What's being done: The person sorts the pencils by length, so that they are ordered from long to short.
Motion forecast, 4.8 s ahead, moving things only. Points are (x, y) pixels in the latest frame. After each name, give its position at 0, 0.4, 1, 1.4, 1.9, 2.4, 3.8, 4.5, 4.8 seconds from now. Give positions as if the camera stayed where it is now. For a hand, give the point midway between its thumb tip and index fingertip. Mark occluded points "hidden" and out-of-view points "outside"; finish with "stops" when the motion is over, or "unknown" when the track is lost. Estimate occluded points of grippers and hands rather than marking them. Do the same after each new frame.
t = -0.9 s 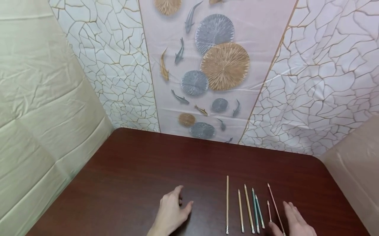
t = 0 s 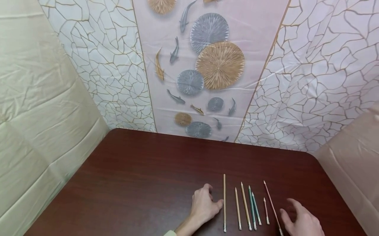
long unsharpened yellow pencil: (224, 203) (224, 203) (224, 203) (224, 203) (224, 203) (224, 202) (223, 202) (212, 199) (206, 197)
long red pencil: (273, 208) (273, 208) (273, 208) (273, 208) (273, 208) (273, 209) (273, 209) (273, 204) (264, 200)
left hand: (221, 194) (225, 194) (228, 196) (229, 198) (229, 199) (228, 199) (226, 200) (217, 193) (211, 192)
right hand: (287, 202) (286, 203) (283, 203) (280, 203) (278, 202) (276, 203) (275, 204) (275, 201) (268, 199)

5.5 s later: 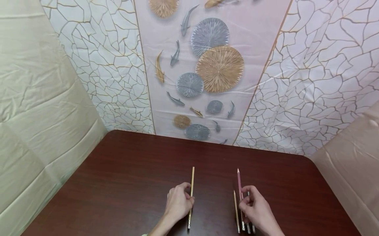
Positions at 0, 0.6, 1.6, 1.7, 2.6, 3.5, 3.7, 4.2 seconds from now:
long unsharpened yellow pencil: (191, 197) (177, 198) (167, 196) (166, 196) (161, 196) stops
long red pencil: (241, 199) (217, 201) (193, 199) (191, 198) (175, 198) (171, 199) stops
left hand: (197, 191) (183, 191) (172, 190) (171, 189) (167, 190) stops
right hand: (244, 197) (220, 200) (197, 196) (196, 196) (179, 195) (175, 196) stops

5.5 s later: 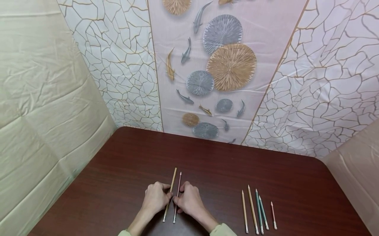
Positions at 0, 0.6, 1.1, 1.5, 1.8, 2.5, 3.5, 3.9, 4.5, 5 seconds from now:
left hand: (176, 188) (176, 188) (171, 182) (179, 182) (184, 184) (190, 187) (213, 193) (225, 197) (246, 203) (256, 204)
right hand: (181, 194) (181, 194) (182, 195) (182, 195) (183, 199) (195, 208) (233, 204) (250, 202) (267, 204) (271, 206)

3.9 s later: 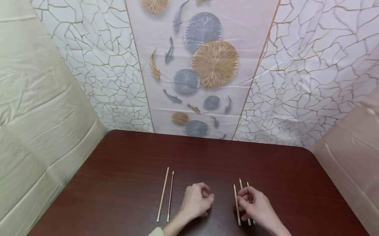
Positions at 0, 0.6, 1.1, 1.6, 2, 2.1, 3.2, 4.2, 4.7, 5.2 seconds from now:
sharpened yellow pencil: (245, 202) (245, 202) (245, 202) (245, 202) (245, 201) (245, 201) (247, 203) (235, 199) (232, 199) (227, 199)
left hand: (215, 192) (236, 197) (246, 197) (249, 197) (251, 198) (251, 198) (254, 199) (238, 193) (236, 194) (231, 193)
right hand: (240, 196) (256, 196) (260, 198) (263, 199) (264, 200) (263, 201) (260, 199) (256, 198) stops

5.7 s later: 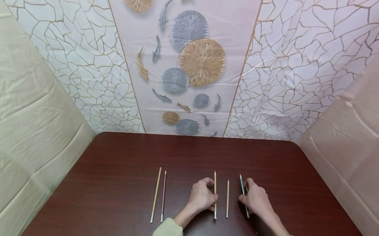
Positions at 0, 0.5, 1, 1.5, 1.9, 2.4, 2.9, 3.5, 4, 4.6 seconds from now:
sharpened yellow pencil: (215, 195) (206, 194) (196, 193) (188, 194) (180, 194) (175, 194) (172, 197) stops
long teal pencil: (244, 195) (234, 193) (221, 193) (211, 193) (205, 193) (196, 194) (193, 196) (192, 197) (190, 197) (181, 199)
left hand: (219, 189) (211, 188) (201, 188) (192, 188) (184, 188) (179, 188) (176, 191) (174, 194) stops
right hand: (247, 191) (236, 189) (224, 189) (215, 189) (208, 189) (200, 189) (197, 191) (196, 192) (194, 192) (185, 194)

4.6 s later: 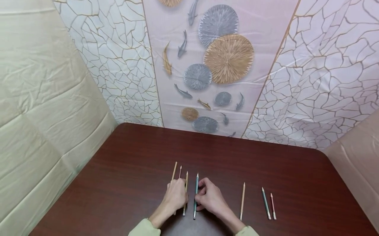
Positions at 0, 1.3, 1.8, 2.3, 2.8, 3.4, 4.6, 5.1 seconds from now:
left hand: (189, 191) (189, 192) (189, 191) (189, 190) (189, 190) (190, 190) (201, 188) (213, 192)
right hand: (201, 192) (197, 192) (197, 191) (196, 191) (196, 191) (196, 191) (203, 192) (219, 199)

